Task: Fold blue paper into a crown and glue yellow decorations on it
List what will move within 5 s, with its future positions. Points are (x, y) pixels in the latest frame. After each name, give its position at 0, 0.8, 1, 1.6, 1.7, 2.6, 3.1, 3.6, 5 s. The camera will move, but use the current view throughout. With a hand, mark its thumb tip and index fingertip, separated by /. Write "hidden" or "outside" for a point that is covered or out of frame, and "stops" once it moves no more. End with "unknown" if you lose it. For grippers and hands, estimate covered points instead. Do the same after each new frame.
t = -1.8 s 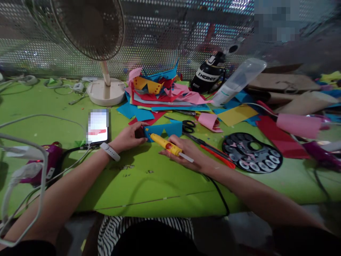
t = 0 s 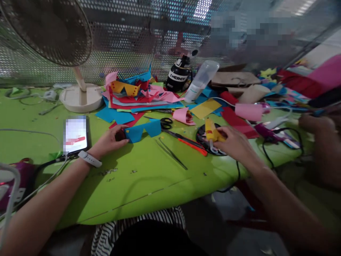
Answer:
yellow hot glue gun: (212, 133) (221, 139) stops
metal tweezers: (172, 154) (172, 148) (176, 147) (201, 138) (208, 128) (203, 127) (204, 129) (172, 149) (169, 135)
small yellow paper diamond: hidden hidden hidden hidden hidden hidden hidden (147, 137) (137, 140)
left hand: (129, 141)/(129, 128) (130, 141)/(129, 128) (130, 141)/(129, 128) (129, 141)/(129, 128) (129, 141)/(129, 128) (130, 140)/(129, 128) (130, 140)/(129, 128) (130, 136)/(128, 139) (134, 142)/(136, 146)
right hand: (205, 139)/(212, 133) (180, 155)/(179, 152) (188, 153)/(180, 148) (192, 135)/(188, 137) (197, 126)/(193, 127) (194, 125)/(191, 125) (195, 125)/(192, 126) (160, 146)/(152, 143) (156, 136)/(151, 135)

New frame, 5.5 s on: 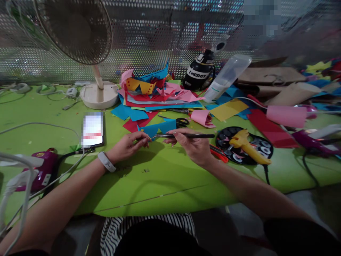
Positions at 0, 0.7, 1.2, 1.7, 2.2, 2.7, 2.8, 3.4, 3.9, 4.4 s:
metal tweezers: (185, 136) (183, 135) (183, 137) (180, 134) (169, 128) (167, 128) stops
small yellow paper diamond: (152, 139) (152, 140) (153, 140) (149, 139) (144, 136) stops
left hand: (148, 140)/(149, 144) (149, 143)/(152, 143) (150, 146)/(151, 148) (132, 131)/(132, 136) (138, 137)/(141, 123) (142, 138)/(143, 128) (142, 138)/(143, 129) (144, 138)/(142, 132) stops
right hand: (174, 136)/(168, 135) (173, 135)/(171, 133) (172, 136)/(171, 135) (170, 133)/(168, 132) (159, 129)/(159, 128) stops

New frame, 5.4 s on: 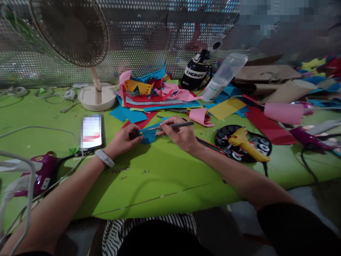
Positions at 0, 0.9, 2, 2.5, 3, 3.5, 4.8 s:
yellow hot glue gun: (245, 142) (245, 142) (245, 142) (245, 142) (245, 142) (240, 138) (167, 145)
metal tweezers: (169, 126) (182, 160) (182, 160) (181, 162) (181, 165) (179, 168) (179, 168)
orange utility knife: (208, 145) (208, 145) (208, 145) (195, 145) stops
left hand: (144, 138)/(140, 134) (142, 139)/(142, 126) (143, 138)/(142, 125) (143, 139)/(142, 126) (142, 140)/(142, 127) (142, 139)/(140, 128) (141, 145)/(142, 127)
right hand: (160, 127)/(162, 127) (200, 156)/(184, 152) (219, 163)/(207, 159) (193, 181)/(188, 169) (190, 167)/(180, 166) (235, 148)/(232, 138) (163, 153)/(172, 152)

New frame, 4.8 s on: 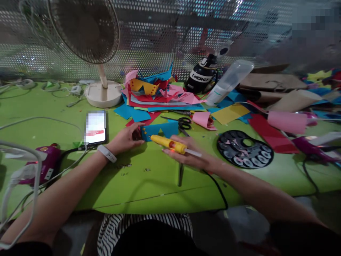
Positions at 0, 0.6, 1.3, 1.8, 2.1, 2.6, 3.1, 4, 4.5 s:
yellow hot glue gun: (169, 144) (165, 144) (164, 144) (165, 144) (165, 143) (182, 140) (253, 141) (251, 145) (251, 145)
metal tweezers: (181, 169) (181, 169) (181, 169) (181, 169) (181, 169) (181, 169) (181, 169) (188, 161) (209, 142)
right hand: (165, 151)/(174, 151) (159, 151)/(171, 150) (159, 151)/(170, 150) (159, 150)/(170, 150) (159, 150)/(171, 150) (172, 147)/(181, 146) (241, 144)/(253, 146) (189, 168)/(185, 171) (199, 147)/(197, 149)

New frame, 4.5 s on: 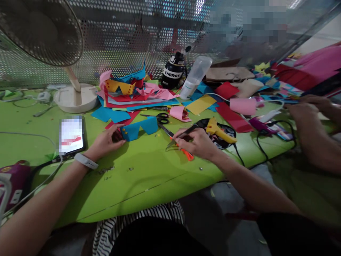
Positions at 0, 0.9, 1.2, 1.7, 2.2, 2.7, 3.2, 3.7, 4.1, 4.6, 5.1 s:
blue paper glasses-shaped cutout: (140, 128) (140, 128) (141, 129) (140, 129) (141, 130) (142, 130) (135, 133) (139, 137) stops
metal tweezers: (181, 135) (178, 134) (178, 135) (163, 139) (147, 142) (150, 141) (159, 144) (155, 151) stops
small yellow paper diamond: (125, 132) (125, 133) (126, 133) (126, 135) (127, 135) (128, 134) (125, 139) (124, 144) stops
small yellow paper diamond: hidden hidden (162, 134) (137, 136) (127, 138) (128, 137) (130, 142) (127, 149) stops
left hand: (126, 142)/(125, 126) (126, 141)/(126, 126) (126, 141)/(125, 126) (126, 143)/(126, 127) (126, 143)/(127, 128) (127, 139)/(128, 131) (121, 136)/(119, 136) (119, 139)/(120, 137) stops
right hand: (175, 140)/(174, 143) (166, 134)/(164, 134) (166, 135)/(162, 131) (147, 138)/(143, 131) (136, 141)/(132, 139) (138, 139)/(135, 138) (145, 145)/(139, 140) (141, 151)/(135, 150) stops

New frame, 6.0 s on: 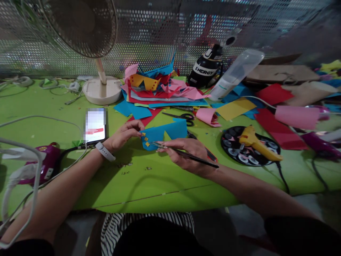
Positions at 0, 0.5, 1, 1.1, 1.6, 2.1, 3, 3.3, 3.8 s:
blue paper glasses-shaped cutout: (164, 133) (165, 143) (165, 133) (166, 130) (169, 129) (161, 119) (151, 124) (150, 123) (153, 124)
metal tweezers: (186, 155) (193, 146) (185, 140) (188, 136) (186, 134) (204, 114) (190, 131) (171, 151) (164, 157)
small yellow paper diamond: (146, 139) (148, 147) (156, 135) (158, 129) (157, 127) (141, 115) (134, 125) hidden hidden
small yellow paper diamond: (148, 144) (149, 152) (154, 138) (155, 134) (155, 132) (147, 130) (135, 129) hidden hidden
left hand: (141, 135)/(142, 132) (147, 142)/(146, 140) (151, 134)/(149, 126) (150, 128)/(145, 124) (159, 135)/(154, 134) (144, 120)/(138, 126) (137, 135)/(128, 133) (134, 123)/(125, 128) (145, 120)/(137, 123)
right hand: (166, 149)/(158, 146) (174, 150)/(171, 127) (167, 136)/(158, 130) (170, 130)/(164, 122) (170, 128)/(164, 119) (188, 108)/(182, 94) (173, 128)/(163, 122) (163, 145)/(153, 149) (190, 137)/(180, 134)

